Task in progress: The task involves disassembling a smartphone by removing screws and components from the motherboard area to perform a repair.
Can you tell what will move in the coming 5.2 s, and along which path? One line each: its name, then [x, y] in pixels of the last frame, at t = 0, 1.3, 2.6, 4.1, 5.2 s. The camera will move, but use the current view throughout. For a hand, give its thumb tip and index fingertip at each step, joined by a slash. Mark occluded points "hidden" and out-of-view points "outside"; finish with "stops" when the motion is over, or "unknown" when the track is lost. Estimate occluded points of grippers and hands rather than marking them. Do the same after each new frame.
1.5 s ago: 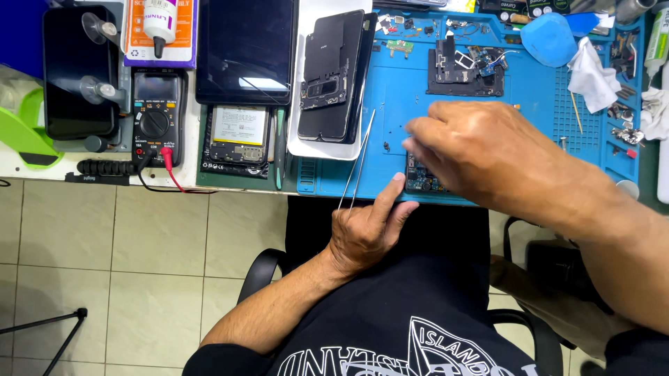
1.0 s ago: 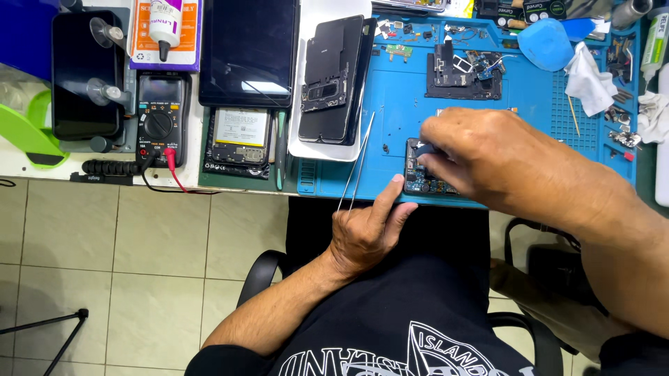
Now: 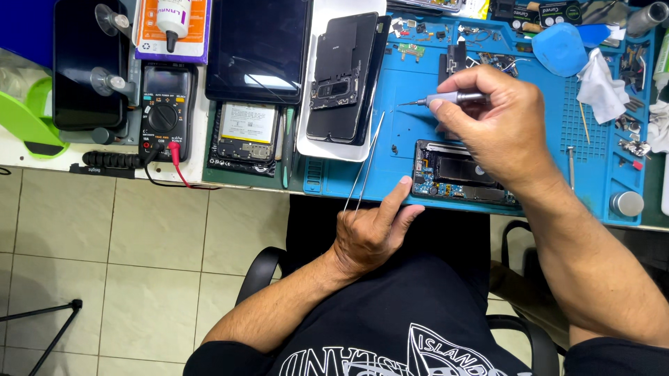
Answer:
silver precision screwdriver: [447, 99] [461, 180] [458, 171] [430, 165] [441, 102]
right hand: [431, 101]/[439, 96] [450, 180]/[458, 173] [452, 168]/[452, 162] [424, 168]/[405, 142] [421, 103]/[427, 94]

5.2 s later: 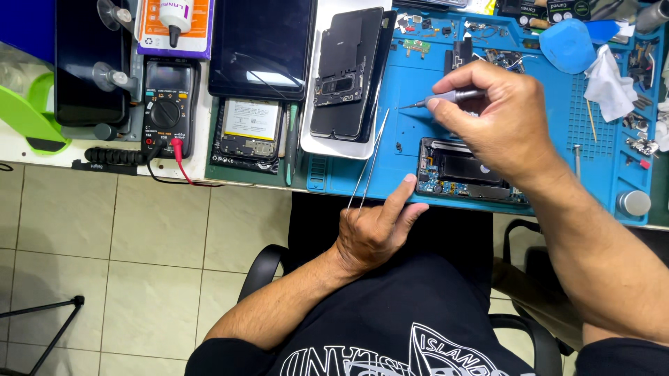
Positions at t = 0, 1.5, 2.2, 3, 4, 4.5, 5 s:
silver precision screwdriver: [447, 98] [476, 181] [475, 180] [437, 172] [435, 175] [486, 155] [543, 133]
right hand: [427, 100]/[433, 91] [463, 185]/[465, 177] [463, 179]/[463, 170] [440, 179]/[421, 148] [427, 181]/[428, 156] [425, 172]/[450, 175] [523, 143]/[525, 130]

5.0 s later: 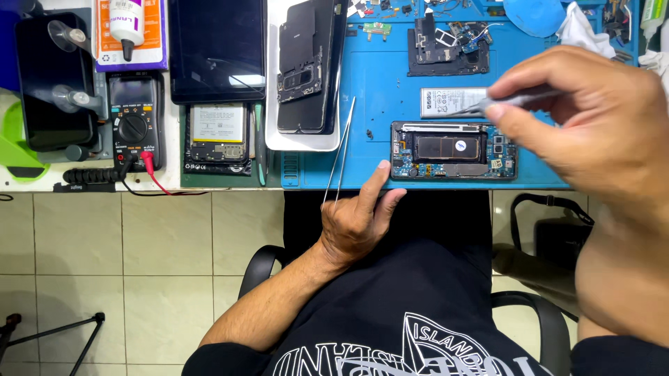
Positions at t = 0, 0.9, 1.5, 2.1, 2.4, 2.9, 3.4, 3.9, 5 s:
silver precision screwdriver: [504, 102] [667, 169] [557, 184] [569, 171] [565, 185] [557, 197] [666, 143] [557, 111] [484, 86]
left hand: [401, 192]/[383, 166] [456, 220]/[446, 193] [503, 207]/[484, 162] [503, 203]/[488, 162] [479, 176]/[491, 160] [478, 171]/[492, 159] [477, 176]/[485, 153] [463, 197]/[453, 179] [443, 203]/[419, 203]
right hand: [486, 115]/[486, 101] outside [552, 162]/[527, 144] [572, 151]/[543, 131] [561, 164]/[532, 151] [556, 176]/[523, 160] [635, 139]/[664, 91] [592, 76]/[578, 69] [460, 102]/[485, 60]

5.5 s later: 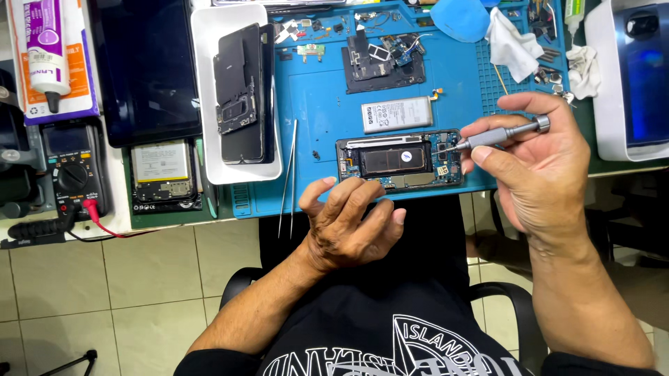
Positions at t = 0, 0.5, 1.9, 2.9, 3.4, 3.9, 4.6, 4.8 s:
silver precision screwdriver: [495, 137] [496, 135] [503, 164] [503, 162] [504, 165] [480, 174] [475, 174] [474, 174]
right hand: [474, 150]/[504, 109] [485, 143]/[502, 106] [482, 163]/[507, 138] [480, 159]/[505, 137] [481, 163]/[511, 140] [450, 180]/[475, 147] [457, 185]/[464, 150] [461, 184]/[461, 146]

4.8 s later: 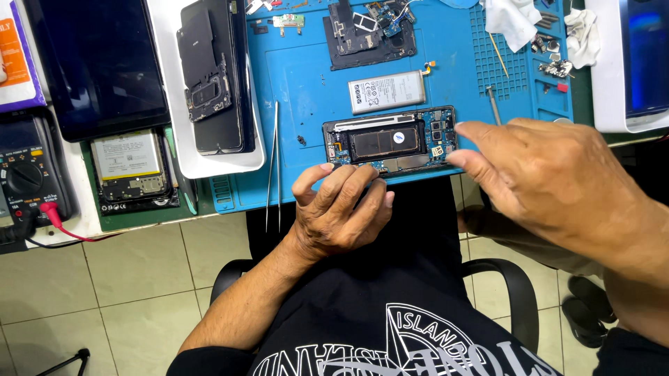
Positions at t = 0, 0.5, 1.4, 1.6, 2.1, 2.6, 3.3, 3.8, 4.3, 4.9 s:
silver precision screwdriver: [474, 154] [471, 155] [466, 156] [478, 153] [465, 155] [477, 153] [553, 98] [520, 101] [515, 74] [515, 74]
left hand: [389, 192]/[381, 187] [387, 193]/[381, 187] [386, 193]/[380, 188] [387, 193]/[380, 187] [387, 193]/[379, 189] [387, 194]/[381, 190] [384, 213]/[377, 205] [301, 182]/[287, 162] [358, 184]/[340, 117] [366, 182]/[352, 114]
right hand: [460, 165]/[459, 124] [464, 165]/[454, 114] [454, 175]/[443, 118] [449, 168]/[457, 113] [454, 175]/[446, 110] [454, 170]/[455, 116] [550, 85]/[567, 76] [521, 95]/[519, 89] [457, 171]/[467, 79] [451, 173]/[459, 68]

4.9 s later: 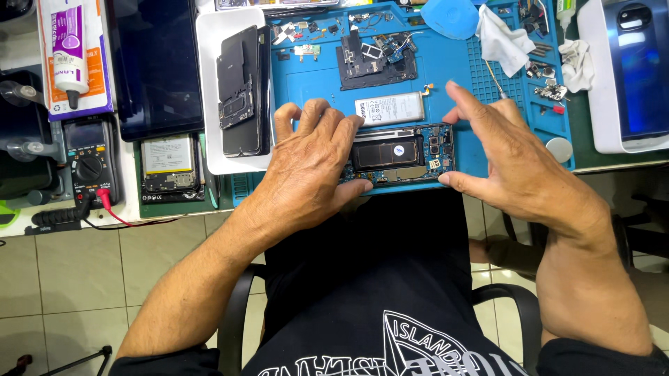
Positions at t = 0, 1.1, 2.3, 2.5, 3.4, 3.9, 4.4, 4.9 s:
silver phone battery: [390, 110] [390, 110] [390, 110] [390, 110] [387, 110] [395, 110] [400, 137] [398, 146]
left hand: [367, 188]/[354, 126] [365, 192]/[356, 135] [364, 190]/[354, 131] [367, 190]/[355, 129] [365, 192]/[353, 133] [320, 135]/[315, 109] [347, 146]/[372, 120] [349, 155]/[374, 134]
right hand: [447, 184]/[450, 89] [466, 126]/[456, 121] [436, 128]/[432, 111] [443, 135]/[430, 128] [419, 110]/[409, 88] [404, 117]/[405, 108] [409, 137]/[410, 140] [418, 143]/[413, 142]

